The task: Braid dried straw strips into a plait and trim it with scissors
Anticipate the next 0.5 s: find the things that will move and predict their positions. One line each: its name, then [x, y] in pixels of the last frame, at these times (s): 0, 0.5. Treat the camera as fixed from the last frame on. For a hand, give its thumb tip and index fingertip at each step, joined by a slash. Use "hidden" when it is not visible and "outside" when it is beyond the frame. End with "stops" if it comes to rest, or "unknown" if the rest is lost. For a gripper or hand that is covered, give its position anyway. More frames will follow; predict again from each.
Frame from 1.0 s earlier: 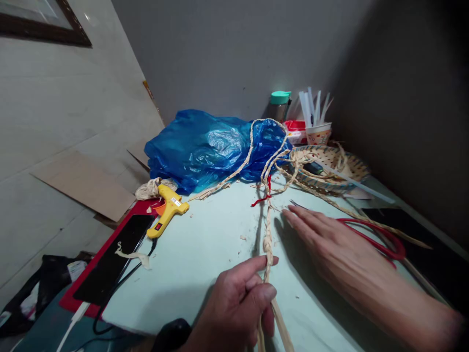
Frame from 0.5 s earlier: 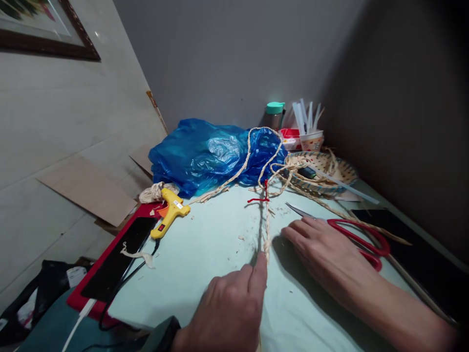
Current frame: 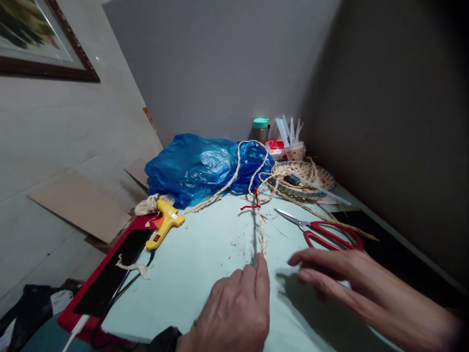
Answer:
left hand: [243, 289]/[264, 255] [262, 283]/[266, 265]
right hand: [302, 284]/[289, 266] [265, 285]/[253, 283]

